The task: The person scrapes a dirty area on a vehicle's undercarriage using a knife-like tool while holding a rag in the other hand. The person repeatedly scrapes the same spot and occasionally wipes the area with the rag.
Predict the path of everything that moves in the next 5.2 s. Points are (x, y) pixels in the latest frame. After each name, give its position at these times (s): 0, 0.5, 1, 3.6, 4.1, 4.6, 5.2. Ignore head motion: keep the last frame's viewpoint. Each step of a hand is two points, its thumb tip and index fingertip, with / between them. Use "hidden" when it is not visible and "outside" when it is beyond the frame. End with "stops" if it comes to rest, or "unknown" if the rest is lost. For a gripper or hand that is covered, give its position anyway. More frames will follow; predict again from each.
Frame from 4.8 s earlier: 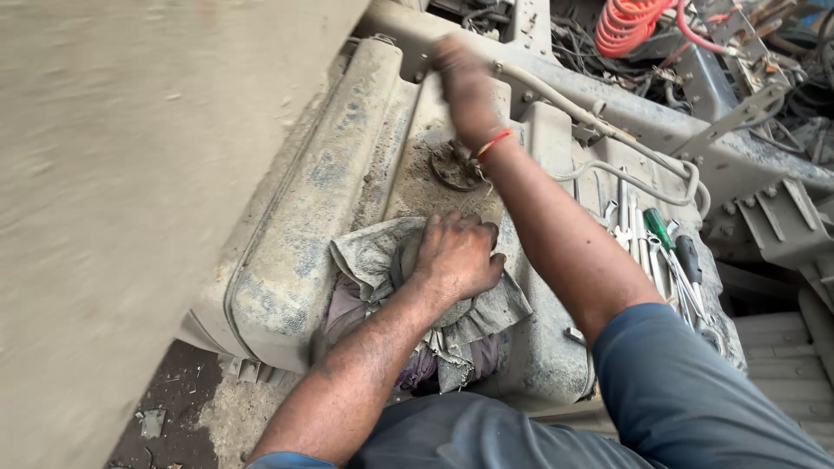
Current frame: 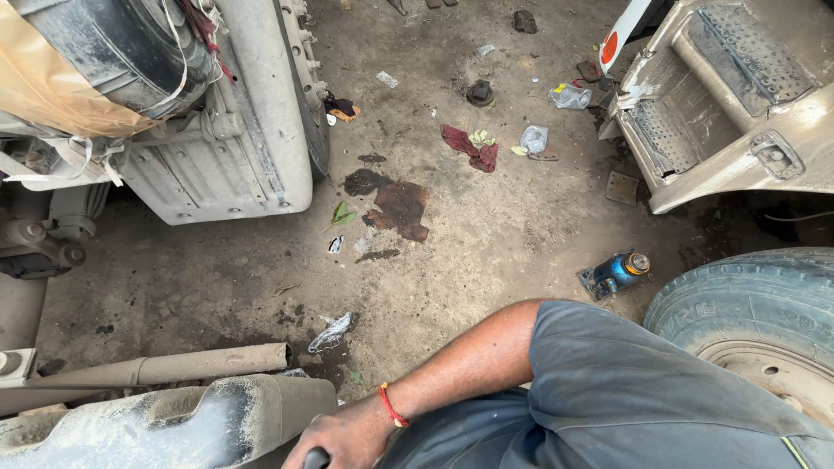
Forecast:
knife with dark grey handle: (315, 460) (331, 455) (414, 281) hidden (239, 377) (185, 351) (137, 432)
right hand: outside outside/(331, 459) (414, 301)/(406, 281) (232, 455)/(224, 441) (227, 396)/(218, 386) (235, 378)/(240, 361) (190, 432)/(166, 406)

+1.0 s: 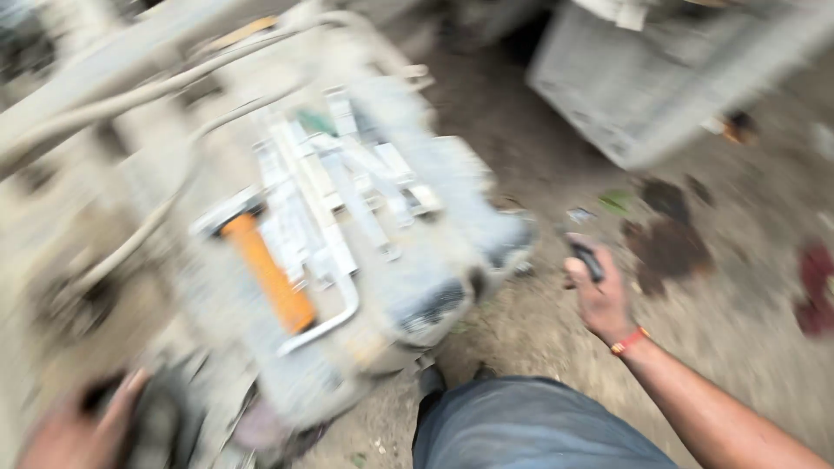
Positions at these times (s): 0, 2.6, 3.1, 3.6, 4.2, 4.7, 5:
knife with dark grey handle: (581, 253) hidden (420, 236) (396, 193) (357, 225) outside outside
right hand: (571, 270)/(572, 248) (381, 293)/(380, 280) (405, 245)/(402, 233) (415, 235)/(425, 225) (388, 247)/(381, 218) outside outside

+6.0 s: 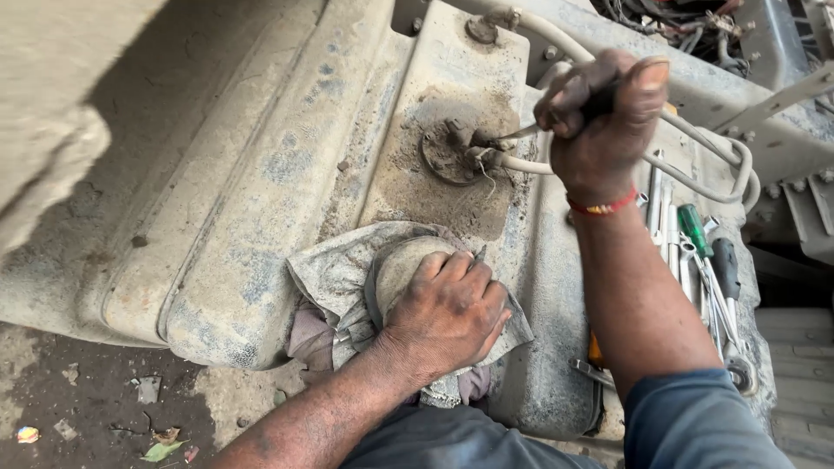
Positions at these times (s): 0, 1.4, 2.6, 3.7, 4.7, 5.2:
knife with dark grey handle: (547, 124) (503, 138) (436, 128) (498, 165) (548, 61) (540, 68)
left hand: (502, 317)/(479, 298) (508, 317)/(484, 297) (507, 326)/(487, 302) (505, 332)/(482, 310) (495, 333)/(472, 312) (497, 332)/(477, 312)
right hand: (660, 87)/(584, 116) (598, 105)/(546, 129) (411, 117)/(426, 145) (480, 230)/(476, 214) outside outside

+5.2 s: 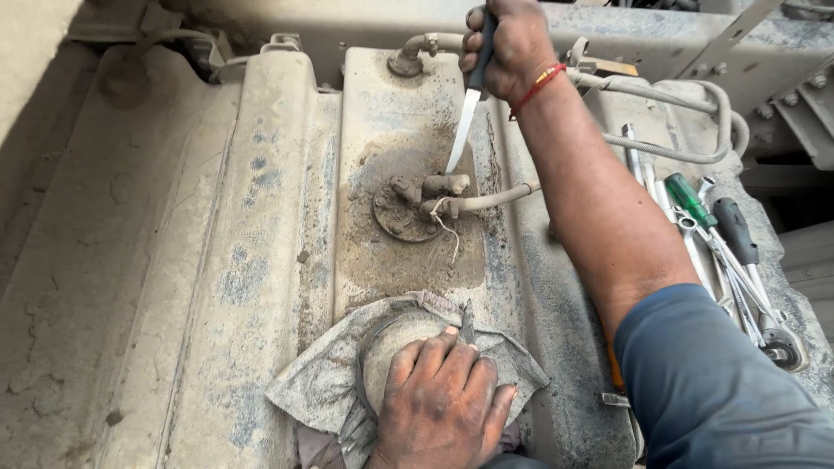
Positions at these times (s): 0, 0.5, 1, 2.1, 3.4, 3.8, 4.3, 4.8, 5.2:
knife with dark grey handle: (474, 89) (448, 99) (497, 64) (485, 156) (484, 171) (463, 180) (461, 193) (450, 198) (452, 224)
right hand: (478, 5)/(466, 13) outside/(427, 20) outside/(523, 23) (555, 96)/(504, 102) (536, 114)/(502, 111) (493, 139)/(461, 129) (527, 148)/(469, 156) (515, 165)/(463, 170) (444, 223)/(457, 225)

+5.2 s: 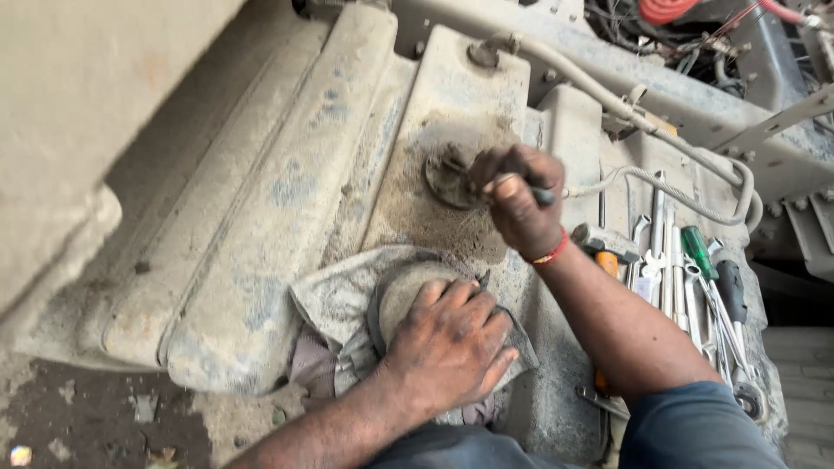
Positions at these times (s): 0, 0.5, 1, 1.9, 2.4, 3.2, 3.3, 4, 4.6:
knife with dark grey handle: (508, 186) (517, 164) (499, 161) (527, 182) (552, 221) (533, 283) (563, 289) (566, 248) (562, 252)
left hand: (510, 357)/(490, 330) (508, 356)/(487, 328) (508, 355)/(489, 327) (510, 351)/(486, 325) (507, 353)/(484, 326) (502, 352)/(485, 323) (505, 351)/(484, 327) (499, 343)/(486, 323) (492, 337)/(475, 323)
right hand: (506, 180)/(509, 192) (500, 155)/(489, 165) (487, 147)/(482, 168) (539, 152)/(523, 172) (567, 207)/(543, 218) (579, 278)/(565, 261) (585, 298)/(591, 277) (591, 271)/(596, 270) (585, 268)/(589, 265)

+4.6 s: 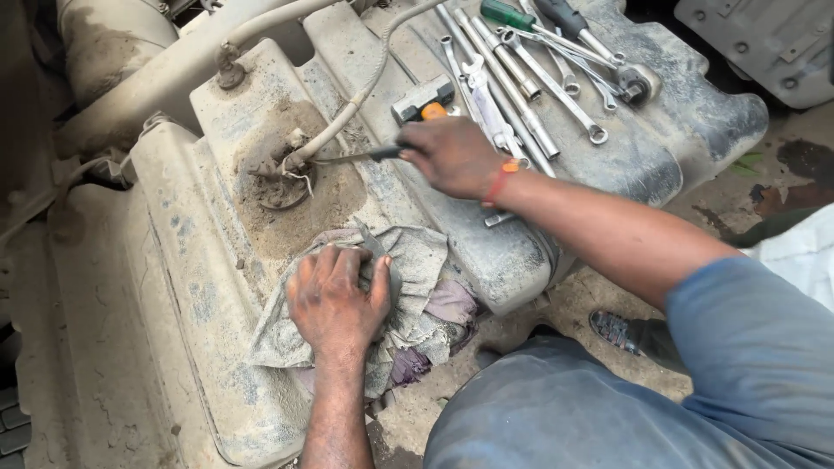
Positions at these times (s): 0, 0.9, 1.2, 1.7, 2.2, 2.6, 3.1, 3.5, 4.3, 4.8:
knife with dark grey handle: (375, 155) (375, 164) (362, 157) (356, 169) (358, 166) (361, 162) (356, 157) (350, 161) (357, 162) (343, 184)
left hand: (381, 257)/(362, 260) (364, 254)/(345, 267) (361, 251)/(340, 270) (359, 256)/(339, 273) (357, 256)/(338, 274) (354, 256)/(333, 276) (353, 252)/(328, 271) (355, 251)/(331, 272) stops
right hand: (399, 147)/(405, 140) (404, 159)/(403, 159) (382, 163)/(383, 160) (372, 176)/(374, 173) (373, 178)/(380, 171) (377, 173)/(382, 171) (371, 170)/(376, 166) (360, 173)/(354, 166) (375, 159)/(373, 154) (374, 197)/(369, 183)

